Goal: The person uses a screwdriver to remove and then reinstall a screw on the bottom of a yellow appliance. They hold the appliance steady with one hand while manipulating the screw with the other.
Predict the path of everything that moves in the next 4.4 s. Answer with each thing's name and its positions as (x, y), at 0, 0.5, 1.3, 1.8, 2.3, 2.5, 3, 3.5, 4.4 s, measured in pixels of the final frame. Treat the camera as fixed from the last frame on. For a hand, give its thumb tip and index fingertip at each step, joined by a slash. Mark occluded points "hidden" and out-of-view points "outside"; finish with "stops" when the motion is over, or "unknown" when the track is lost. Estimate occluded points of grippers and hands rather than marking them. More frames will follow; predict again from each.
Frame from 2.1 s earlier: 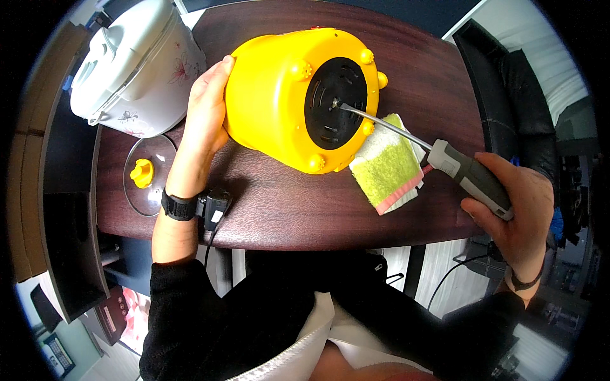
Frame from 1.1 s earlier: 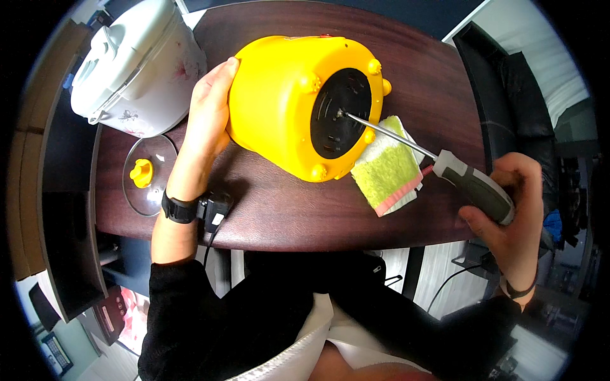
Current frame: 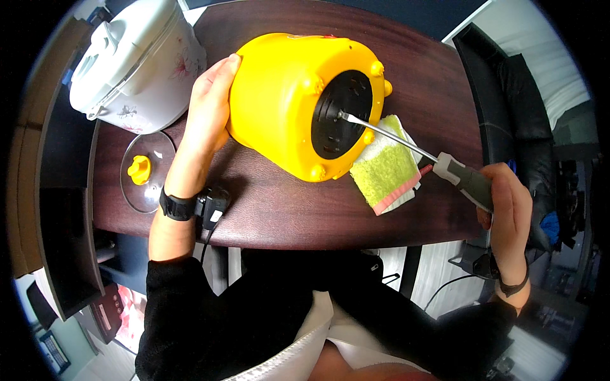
yellow electric cooking pot: (305, 105) (307, 101) (329, 69) (332, 69) (330, 67) (331, 67) (334, 67) (339, 67) (309, 61)
gray-handled screwdriver: (444, 166) (428, 176) (413, 165) (409, 164) (408, 162) (407, 161) (399, 164) (398, 160) (421, 143)
left hand: (234, 59)/(255, 62) (242, 50)/(261, 55) (297, 12)/(305, 22) (294, 13)/(303, 21) (291, 12)/(301, 19) (291, 12)/(301, 20) (301, 13)/(308, 22) (311, 16)/(315, 27) (259, 8)/(272, 16)
right hand: (486, 187)/(478, 181) (449, 225)/(467, 186) (431, 198)/(433, 180) (425, 199)/(431, 179) (420, 199)/(431, 177) (420, 196)/(429, 177) (424, 188)/(403, 191) (424, 188)/(405, 198) (445, 185)/(439, 167)

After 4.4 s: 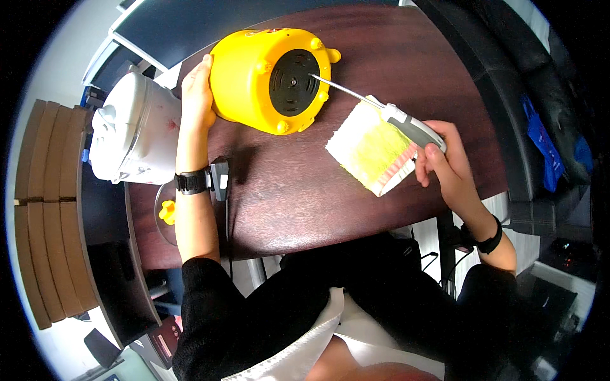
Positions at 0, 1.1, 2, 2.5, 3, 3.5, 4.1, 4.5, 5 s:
gray-handled screwdriver: (390, 112) (359, 102) (360, 103) (360, 104) (359, 106) (364, 105) (367, 104) (365, 120) (375, 106)
right hand: (430, 145)/(419, 128) (413, 134)/(402, 103) (423, 137)/(402, 108) (424, 137)/(403, 110) (424, 138)/(403, 110) (404, 149)/(414, 102) (406, 139)/(417, 112) (401, 153)/(406, 115) (409, 122)/(416, 116)

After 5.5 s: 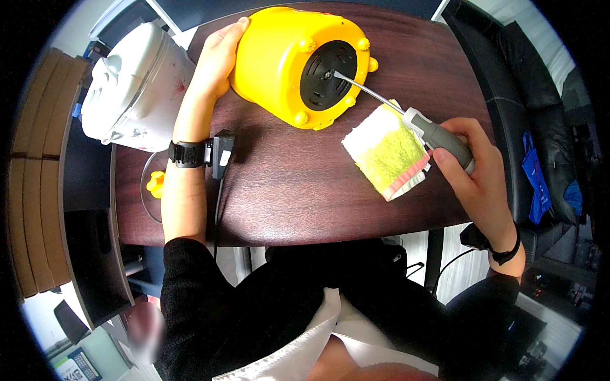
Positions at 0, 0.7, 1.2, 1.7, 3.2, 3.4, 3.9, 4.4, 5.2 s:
gray-handled screwdriver: (412, 118) (405, 125) (410, 118) (408, 129) (396, 142) (396, 142) (395, 141) (396, 140) (402, 130)
right hand: (440, 150)/(446, 133) (430, 162)/(439, 139) (438, 145)/(444, 133) (446, 140)/(422, 167) (424, 170)/(410, 166) (424, 174)/(417, 170) (428, 170)/(415, 183) (428, 172)/(412, 172) (431, 170)/(422, 159)

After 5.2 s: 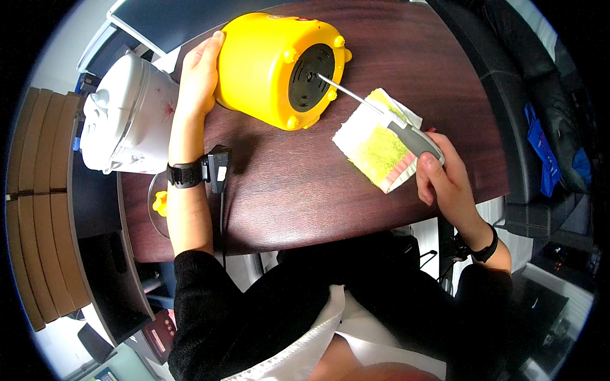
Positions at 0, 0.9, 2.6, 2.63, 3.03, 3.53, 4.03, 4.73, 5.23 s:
yellow electric cooking pot: (279, 70) (279, 71) (279, 71) (278, 71) (280, 74) (281, 83) (273, 87) (276, 87) (279, 88)
gray-handled screwdriver: (389, 119) (382, 124) (383, 122) (383, 122) (387, 125) (380, 150) (378, 151) (377, 157) (379, 165)
left hand: (218, 36)/(232, 38) (218, 36)/(233, 39) (218, 36)/(232, 38) (218, 36)/(232, 38) (224, 40)/(238, 46) (242, 69)/(250, 62) (216, 88)/(238, 73) (219, 88)/(239, 71) (223, 87)/(242, 71)
right hand: (424, 156)/(414, 146) (418, 154)/(408, 157) (414, 159)/(415, 136) (414, 159)/(415, 135) (418, 160)/(419, 136) (402, 183)/(405, 160) (401, 181)/(401, 160) (410, 181)/(401, 183) (406, 194)/(400, 188)

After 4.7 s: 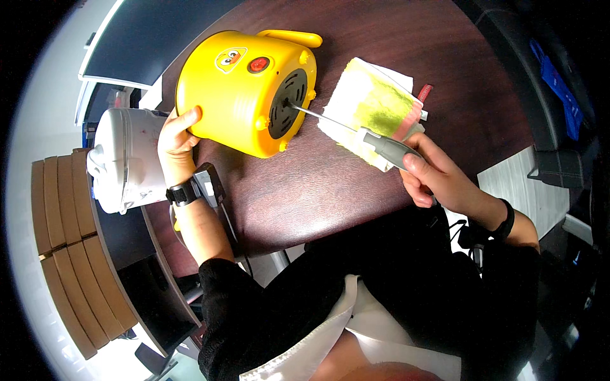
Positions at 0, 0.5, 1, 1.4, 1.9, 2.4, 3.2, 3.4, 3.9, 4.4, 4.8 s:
gray-handled screwdriver: (364, 136) (369, 144) (370, 142) (368, 142) (370, 145) (368, 144) (370, 139) (369, 143) stops
right hand: (406, 155)/(399, 159) (405, 171)/(399, 164) (406, 168)/(400, 168) (411, 155)/(397, 170) (408, 164)/(392, 173) (410, 157)/(391, 170) (412, 158)/(398, 164) (408, 162)/(397, 167) (410, 166)/(399, 174) (410, 167)/(399, 168) (411, 169)/(403, 173)

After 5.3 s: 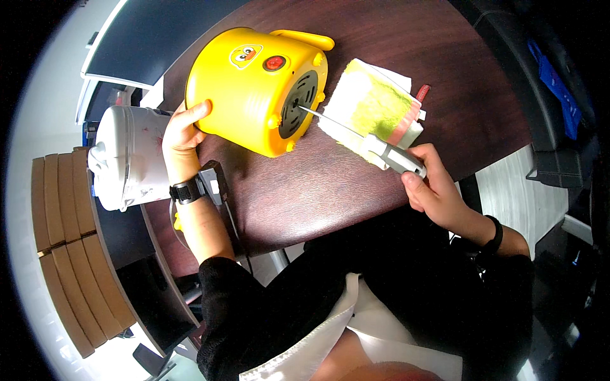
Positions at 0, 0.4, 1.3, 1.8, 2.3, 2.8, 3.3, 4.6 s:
yellow electric cooking pot: (255, 90) (255, 91) (247, 84) (236, 87) (227, 90) stops
gray-handled screwdriver: (371, 142) (369, 147) (356, 130) (360, 123) (355, 111) (315, 100) (300, 103) (295, 102)
left hand: (199, 108)/(217, 87) (201, 104)/(216, 85) (181, 99)/(203, 91) (211, 94)/(209, 88) (175, 100)/(191, 95) (163, 107)/(180, 97) stops
right hand: (407, 170)/(400, 164) (400, 177)/(393, 162) (390, 160)/(383, 151) (391, 150)/(382, 142) (391, 136)/(384, 114) (369, 131)/(367, 94) (359, 132)/(353, 93) (357, 134)/(350, 90)

